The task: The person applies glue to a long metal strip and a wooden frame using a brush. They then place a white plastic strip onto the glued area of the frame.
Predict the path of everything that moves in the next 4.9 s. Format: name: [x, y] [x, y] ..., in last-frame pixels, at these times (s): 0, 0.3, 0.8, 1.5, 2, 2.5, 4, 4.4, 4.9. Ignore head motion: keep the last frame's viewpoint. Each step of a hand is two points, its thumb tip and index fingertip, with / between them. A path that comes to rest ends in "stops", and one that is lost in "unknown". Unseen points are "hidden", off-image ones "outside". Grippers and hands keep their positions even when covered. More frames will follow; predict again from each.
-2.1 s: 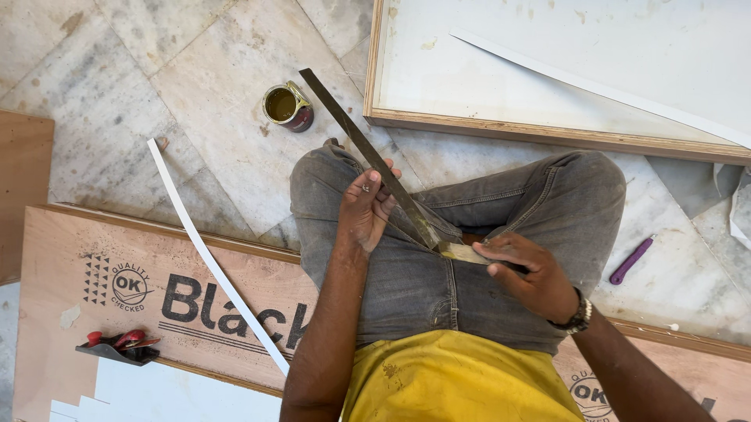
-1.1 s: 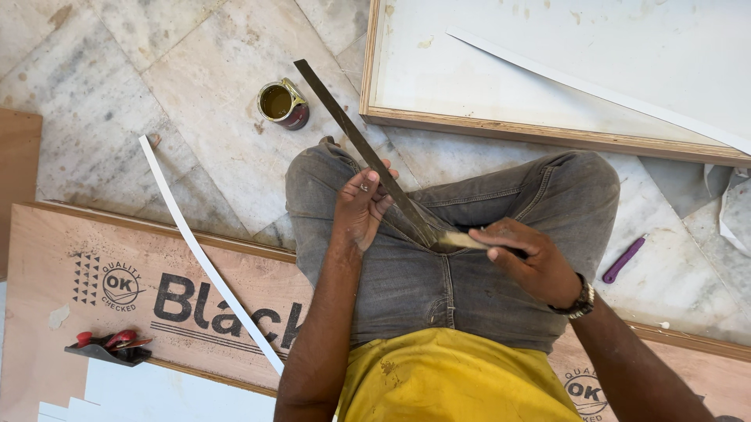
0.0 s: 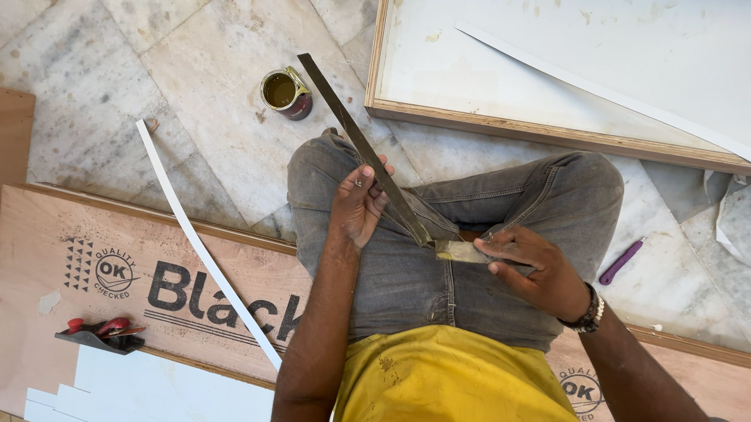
long dark narrow strip: [365, 148] [368, 150] [374, 154] [238, 104] [171, 212] [162, 213] [166, 119] stops
flat glue spreader: [479, 253] [474, 258] [473, 257] [489, 190] [290, 79] [284, 96] [276, 115] [281, 111] [268, 102]
left hand: [367, 169]/[381, 159] [370, 170]/[383, 160] [376, 171]/[389, 161] [273, 119]/[283, 107] [189, 238]/[203, 220] [177, 237]/[192, 216] [164, 127]/[172, 112] [164, 125]/[172, 110] [162, 118]/[171, 105]
right hand: [491, 269]/[480, 243] [488, 271]/[474, 249] [486, 270]/[468, 248] [492, 211]/[489, 190] [303, 87]/[296, 78] [297, 105]/[290, 93] [268, 112]/[275, 115] [279, 116]/[292, 118] [272, 114]/[262, 92]

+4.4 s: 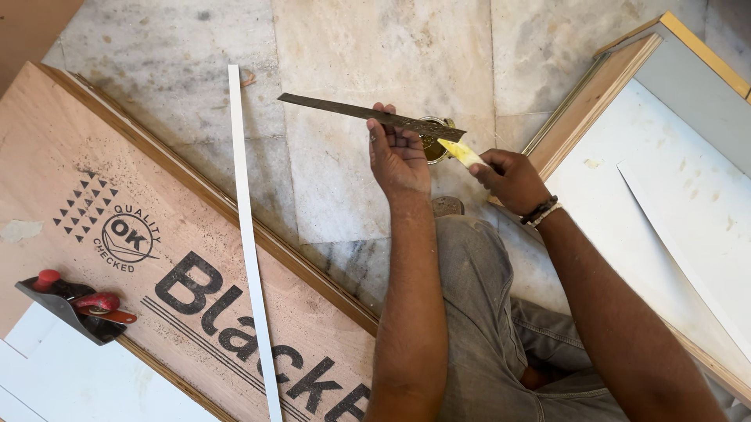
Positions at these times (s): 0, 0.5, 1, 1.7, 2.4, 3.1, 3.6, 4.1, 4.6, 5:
long dark narrow strip: [371, 115] [374, 111] [514, 87] [575, 65] stops
flat glue spreader: [473, 161] [485, 154] [633, 127] [647, 72] [667, 57] [673, 48] [673, 56] [675, 53] [673, 51] [651, 52]
left hand: [369, 123]/[376, 107] [376, 117]/[383, 104] [511, 103]/[521, 97] [570, 86]/[577, 86] [572, 84]/[575, 85] stops
right hand: [473, 167]/[475, 171] [479, 167]/[487, 141] [642, 125]/[633, 112] [643, 91]/[656, 60] [666, 74]/[662, 54] [678, 63]/[667, 44] [670, 63]/[662, 43] [668, 60]/[656, 40] [668, 56]/[657, 37] [652, 59]/[645, 39]

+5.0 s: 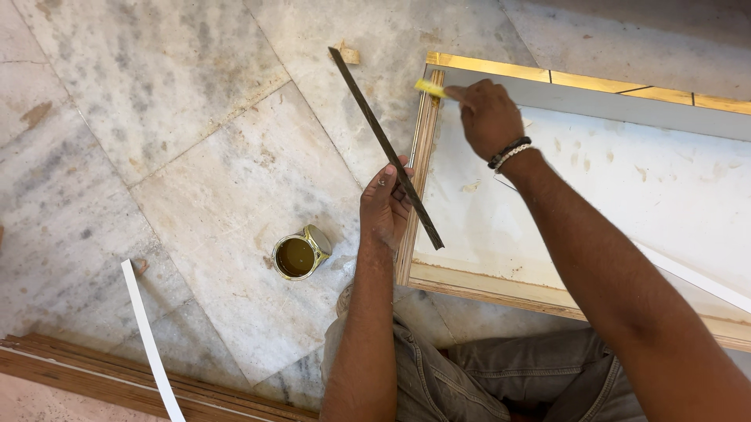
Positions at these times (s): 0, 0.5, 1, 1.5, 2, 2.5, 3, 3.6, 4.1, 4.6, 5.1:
long dark narrow strip: [387, 147] [381, 141] [382, 145] [377, 143] [379, 142] [373, 145] [374, 146] [373, 157] [386, 234] [368, 235] [368, 239]
flat glue spreader: [460, 97] [459, 159] [455, 120] [462, 183] [450, 141] [476, 204] [447, 184] [470, 183] [447, 185] [460, 192] [449, 223]
left hand: [391, 167]/[401, 159] [387, 165]/[398, 156] [386, 165]/[396, 157] [382, 165]/[394, 155] [384, 167]/[396, 157] [380, 167]/[390, 157] [378, 169]/[390, 158] [377, 179]/[390, 168] [388, 259]/[403, 245] [372, 263]/[387, 248] [373, 266]/[387, 251]
right hand: [464, 103]/[448, 89] [463, 169]/[454, 149] [461, 128]/[450, 113] [469, 192]/[457, 173] [456, 153]/[444, 135] [481, 210]/[469, 192] [456, 193]/[442, 176] [478, 199]/[468, 181] [451, 200]/[443, 179] [467, 208]/[460, 188] [452, 236]/[444, 215]

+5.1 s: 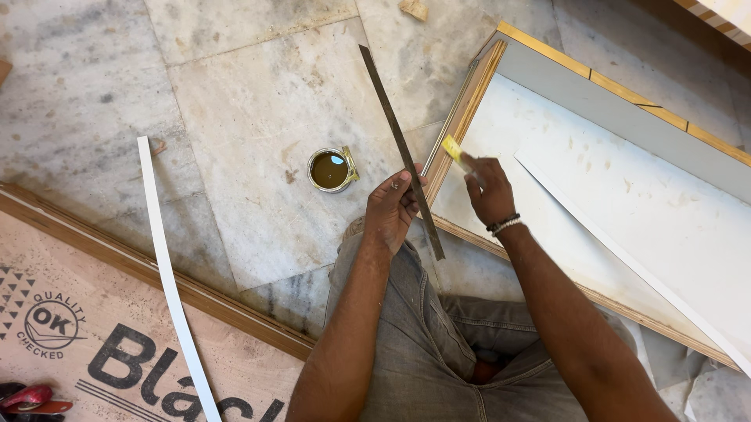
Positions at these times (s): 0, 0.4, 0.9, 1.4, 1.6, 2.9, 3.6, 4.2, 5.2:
long dark narrow strip: [405, 151] [404, 151] [403, 149] [404, 148] [401, 139] [236, 183] [241, 182] [246, 182] [351, 173]
flat glue spreader: [467, 163] [473, 166] [459, 175] [461, 194] [456, 184] [350, 184] [358, 182] [343, 171] [444, 187]
left hand: [406, 175]/[417, 168] [405, 176]/[418, 170] [406, 176]/[417, 168] [408, 174]/[418, 168] [405, 172]/[414, 164] [252, 202]/[264, 184] [255, 200]/[267, 182] [256, 200]/[269, 181] [353, 195]/[364, 185]
right hand: [467, 176]/[464, 155] [478, 183]/[471, 164] [465, 190]/[455, 169] [473, 205]/[460, 189] [458, 196]/[455, 180] [361, 189]/[358, 183] [363, 182]/[356, 196] [354, 185]/[350, 163] [451, 200]/[446, 180]

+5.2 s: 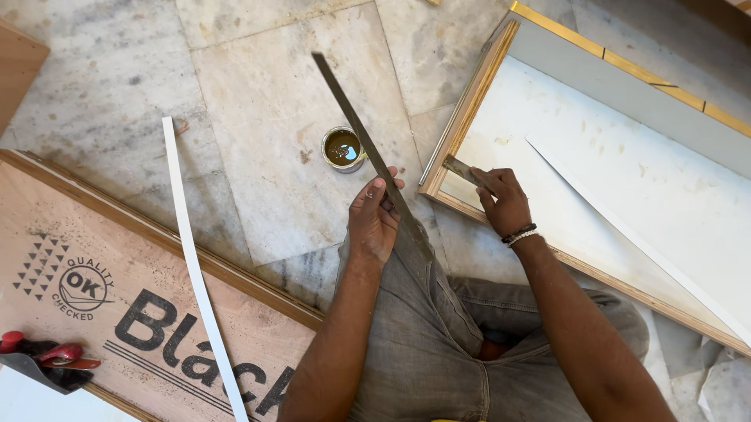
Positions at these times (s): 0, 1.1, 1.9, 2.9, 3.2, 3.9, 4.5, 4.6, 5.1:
long dark narrow strip: [377, 159] [377, 139] [375, 142] [377, 145] [376, 143] [375, 141] [378, 141] stops
flat glue spreader: [472, 175] [472, 168] [478, 182] [446, 207] [442, 220] [433, 200] [463, 193] [472, 185] [478, 169]
right hand: [479, 189]/[474, 168] [479, 183]/[472, 167] [485, 199]/[483, 184] [449, 223]/[448, 205] [446, 237]/[445, 218] [433, 217]/[436, 197] [476, 206]/[470, 188] [484, 199]/[478, 183] [489, 186]/[480, 173]

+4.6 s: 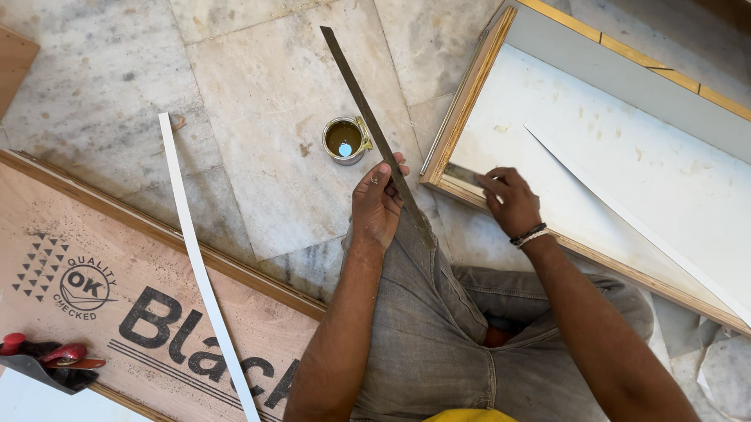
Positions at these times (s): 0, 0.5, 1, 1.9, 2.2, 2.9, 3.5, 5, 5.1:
long dark narrow strip: [378, 135] [381, 134] [386, 122] [380, 143] [458, 154] [495, 121] [493, 112] [504, 110] [504, 110]
flat glue spreader: [474, 178] [480, 162] [489, 139] [538, 127] [629, 220] [610, 191] [601, 192] [515, 23] [533, 46]
left hand: [384, 167]/[397, 158] [386, 166]/[398, 157] [388, 159]/[401, 150] [397, 179]/[400, 165] [457, 180]/[460, 176] [481, 133]/[481, 140] [477, 118]/[478, 132] [479, 141]/[482, 143] [475, 139]/[482, 137]
right hand: [486, 192]/[480, 176] [491, 178]/[482, 166] [483, 146]/[474, 144] [544, 149]/[543, 130] [640, 221]/[642, 205] [611, 203]/[614, 190] [604, 199]/[607, 187] [518, 39]/[509, 19] [538, 56]/[531, 36]

